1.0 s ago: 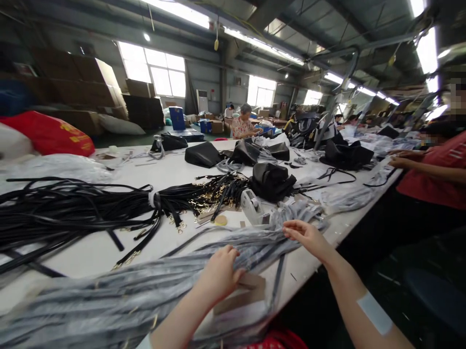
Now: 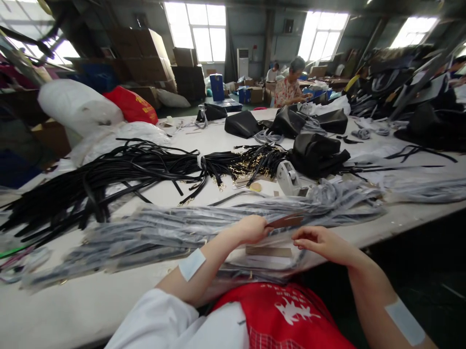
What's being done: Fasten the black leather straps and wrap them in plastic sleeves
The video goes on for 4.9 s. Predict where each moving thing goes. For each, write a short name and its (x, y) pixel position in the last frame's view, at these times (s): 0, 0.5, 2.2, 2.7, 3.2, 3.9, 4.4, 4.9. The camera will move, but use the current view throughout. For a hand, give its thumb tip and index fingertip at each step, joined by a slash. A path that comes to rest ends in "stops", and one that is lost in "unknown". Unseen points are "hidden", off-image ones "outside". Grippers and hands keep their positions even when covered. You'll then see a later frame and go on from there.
black strap in plastic sleeve: hidden hidden (276, 215) (294, 231) (318, 255) (323, 258) (350, 274) (321, 272)
bunch of brown and white card strips: (284, 222) (307, 220) (296, 178) stops
single brown and white card strip: (268, 251) (278, 250) hidden hidden hidden hidden hidden hidden
left hand: (272, 229)/(265, 234) (276, 263)/(271, 252) (267, 239)/(266, 248) (265, 166)/(273, 166) (300, 202)/(316, 219) (317, 243)/(304, 243) (332, 267)/(340, 292) (327, 234)/(320, 238)
right hand: (296, 243)/(293, 243) (295, 224)/(293, 221) (280, 190)/(274, 196) unknown

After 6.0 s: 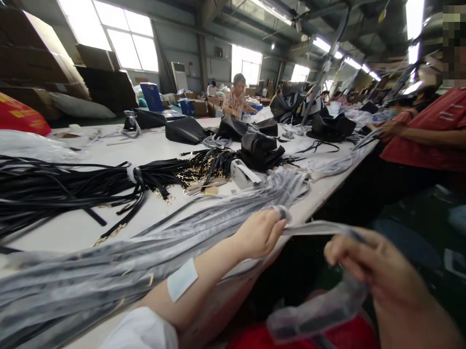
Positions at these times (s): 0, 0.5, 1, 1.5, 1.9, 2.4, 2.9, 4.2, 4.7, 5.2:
black strap in plastic sleeve: (313, 229) (263, 257) (297, 247) (269, 220) (294, 231) (311, 244) (299, 255) (292, 263) (294, 282) (262, 328)
left hand: (291, 227)/(282, 233) (264, 198)/(271, 207) (293, 219)/(295, 259) (280, 218)/(275, 215) (312, 263)/(294, 239) (310, 246)/(293, 264) (304, 233)/(300, 262) (298, 231)/(299, 230) (310, 250)/(311, 253) (258, 288)/(263, 305)
right hand: (327, 239)/(317, 259) (261, 323)/(254, 341) (295, 258)/(290, 236) (272, 296)/(263, 305) (350, 270)/(337, 279) (441, 267)/(355, 239) (311, 252)/(297, 244) (293, 255)/(289, 256) (294, 271)/(288, 273) (247, 258)/(242, 255)

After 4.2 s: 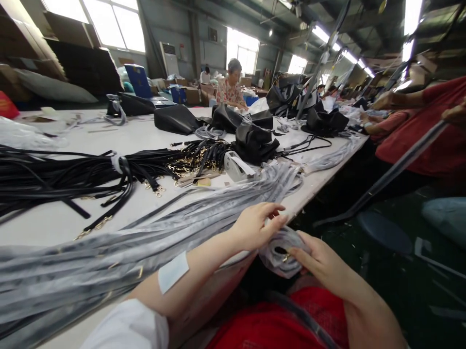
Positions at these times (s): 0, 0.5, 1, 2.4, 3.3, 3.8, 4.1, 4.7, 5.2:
black strap in plastic sleeve: (282, 252) (285, 270) (252, 314) (251, 305) (256, 304) (256, 306) (254, 305) (257, 302) (257, 303)
left hand: (290, 222)/(290, 221) (301, 240)/(302, 242) (250, 277)/(253, 292) (250, 271)/(255, 288) (255, 269)/(259, 281) (255, 270)/(259, 281) (253, 270)/(257, 282) (256, 267)/(260, 274) (256, 267)/(260, 278)
right hand: (284, 245)/(280, 246) (285, 260)/(279, 262) (239, 249)/(234, 246) (238, 247)/(235, 252) (240, 253)/(232, 252) (240, 251)/(234, 247) (239, 250)/(237, 250) (238, 252)/(231, 249) (238, 251)/(231, 250)

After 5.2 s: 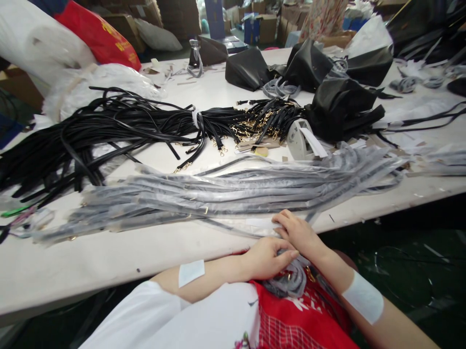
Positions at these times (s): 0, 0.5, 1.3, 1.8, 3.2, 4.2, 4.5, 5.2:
black strap in plastic sleeve: (288, 280) (286, 280) (272, 246) (274, 250) (296, 266) (299, 268) (288, 254) (280, 238)
single brown and white card strip: (264, 224) (264, 224) (297, 249) (302, 264) (308, 252) (299, 248) (294, 238) (287, 233)
left hand: (297, 254)/(297, 263) (295, 255)/(295, 262) (279, 219)/(280, 231) (281, 228)/(284, 232) (308, 255)/(303, 262) (304, 258)/(298, 241) (306, 250)/(302, 242) (296, 223)/(289, 226)
right hand: (279, 227)/(273, 224) (280, 232)/(275, 229) (299, 250)/(303, 258) (307, 266)/(320, 279) (298, 232)/(294, 237) (302, 246)/(306, 251) (302, 251)/(289, 235) (306, 217)/(301, 210)

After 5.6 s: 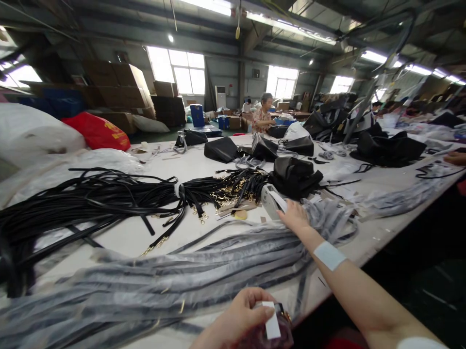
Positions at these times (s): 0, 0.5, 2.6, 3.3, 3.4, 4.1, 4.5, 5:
black strap in plastic sleeve: (271, 328) (264, 320) (270, 324) (279, 324) (280, 327) (278, 277) (278, 279) (296, 288)
bunch of brown and white card strips: (278, 200) (276, 195) (260, 212) stops
single brown and white card strip: (272, 321) (265, 311) (268, 316) (277, 312) (278, 315) (282, 270) (275, 269) (292, 281)
piece of clear tape: hidden hidden (284, 209) (291, 218) (291, 219) (292, 283) (283, 275) hidden
left hand: (275, 312)/(274, 307) (267, 299)/(270, 301) (270, 302)/(272, 308) (280, 300)/(280, 304) (283, 301)/(281, 304) (279, 265)/(278, 259) (280, 268)/(280, 267) (298, 288)/(299, 270)
right hand: (280, 209)/(285, 203) (280, 201)/(280, 202) (283, 203)/(283, 203) (291, 220)/(291, 221) (291, 220)/(290, 221) (297, 283)/(293, 291) (284, 281)/(288, 296) (291, 286)/(285, 289)

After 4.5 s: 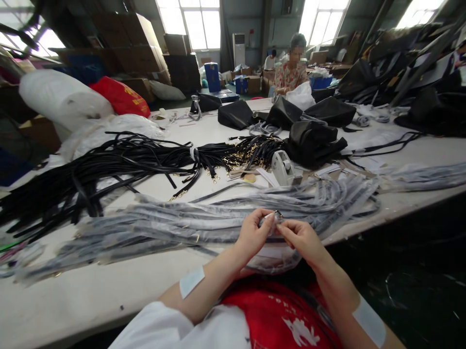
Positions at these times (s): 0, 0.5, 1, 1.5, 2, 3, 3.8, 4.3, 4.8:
black strap in plastic sleeve: (271, 225) (284, 231) (288, 223) (288, 223) (271, 229) (269, 217) (290, 216) (295, 219) (284, 212)
single brown and white card strip: (270, 218) (282, 226) (290, 218) (287, 224) (272, 213) (271, 209) (295, 223) (297, 221) (284, 214)
left hand: (274, 217)/(275, 217) (285, 230)/(289, 218) (289, 239)/(297, 227) (289, 231)/(292, 214) (277, 216)/(279, 216) (269, 206)/(269, 199) (298, 243)/(309, 226) (295, 242)/(308, 230) (285, 233)/(296, 217)
right hand: (276, 226)/(279, 238) (280, 229)/(276, 233) (285, 233)/(282, 225) (289, 234)/(286, 221) (283, 219)/(277, 227) (281, 215)/(280, 223) unknown

